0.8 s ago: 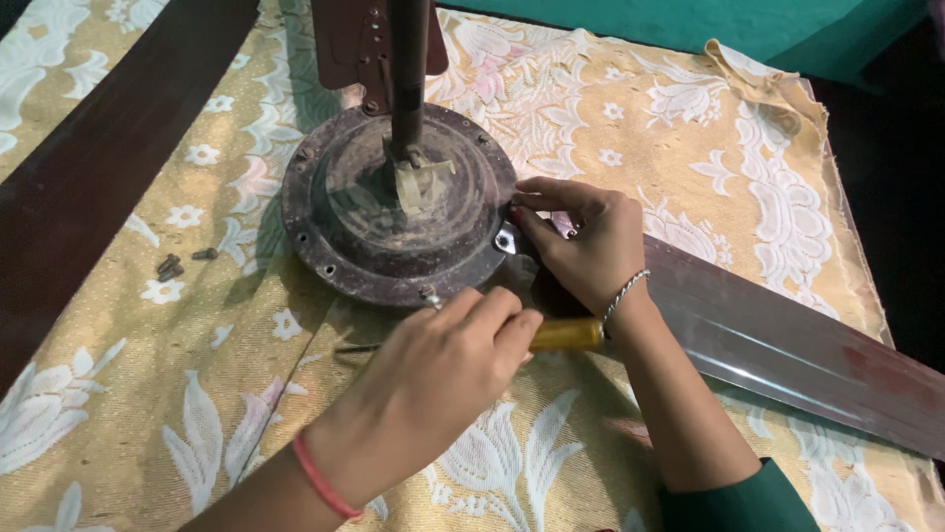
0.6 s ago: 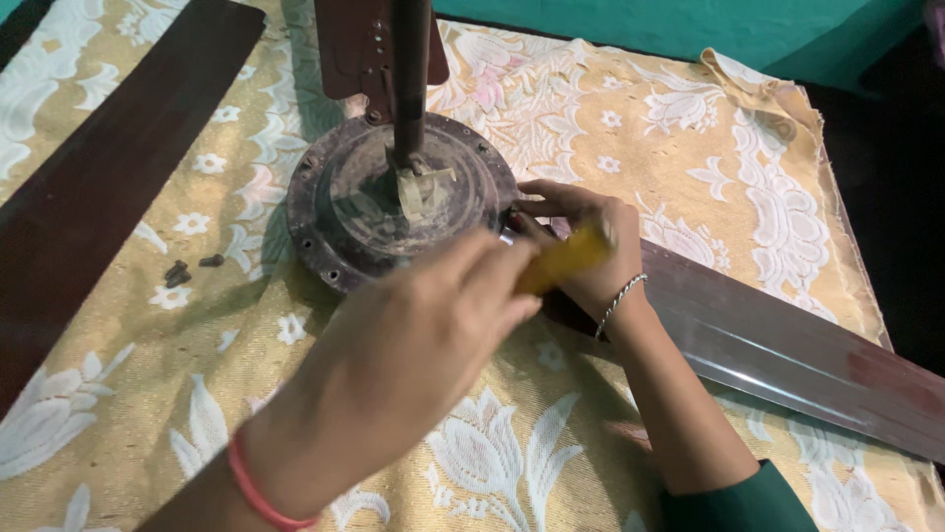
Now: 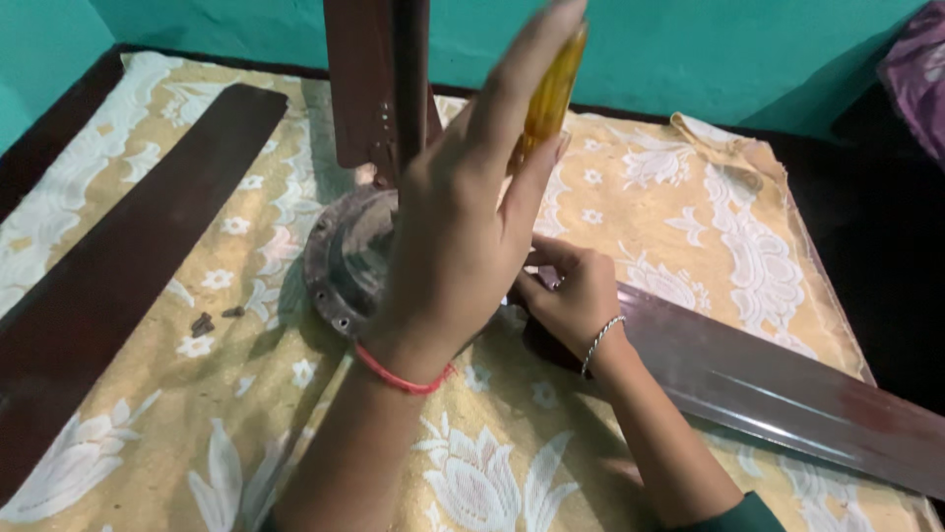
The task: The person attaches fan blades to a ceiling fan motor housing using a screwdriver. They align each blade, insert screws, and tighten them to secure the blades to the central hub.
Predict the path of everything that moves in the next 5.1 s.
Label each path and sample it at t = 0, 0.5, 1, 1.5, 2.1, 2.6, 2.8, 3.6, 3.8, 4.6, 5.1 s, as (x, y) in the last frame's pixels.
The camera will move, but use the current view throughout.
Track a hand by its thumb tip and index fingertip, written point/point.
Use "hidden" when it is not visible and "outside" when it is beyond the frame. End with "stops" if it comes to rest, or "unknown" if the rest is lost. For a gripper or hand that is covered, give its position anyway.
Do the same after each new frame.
yellow-handled screwdriver: (540, 130) (521, 155) (510, 152) (516, 151) (546, 138) (557, 153) (561, 144) (574, 142) (547, 149) (569, 140) (578, 140)
left hand: (546, 146)/(534, 60) (558, 166)/(538, 62) (545, 165)/(521, 67) (552, 162)/(534, 57) (582, 131)/(590, 14) (601, 161)/(613, 44) (594, 157)/(616, 36) (592, 155)/(621, 32) (600, 134)/(607, 42) (612, 127)/(619, 24) (625, 122)/(624, 51)
right hand: (512, 273)/(519, 232) (509, 274)/(514, 240) (508, 275)/(512, 243) (510, 274)/(515, 244) (508, 275)/(507, 254) (506, 275)/(505, 260) (504, 275)/(504, 260) stops

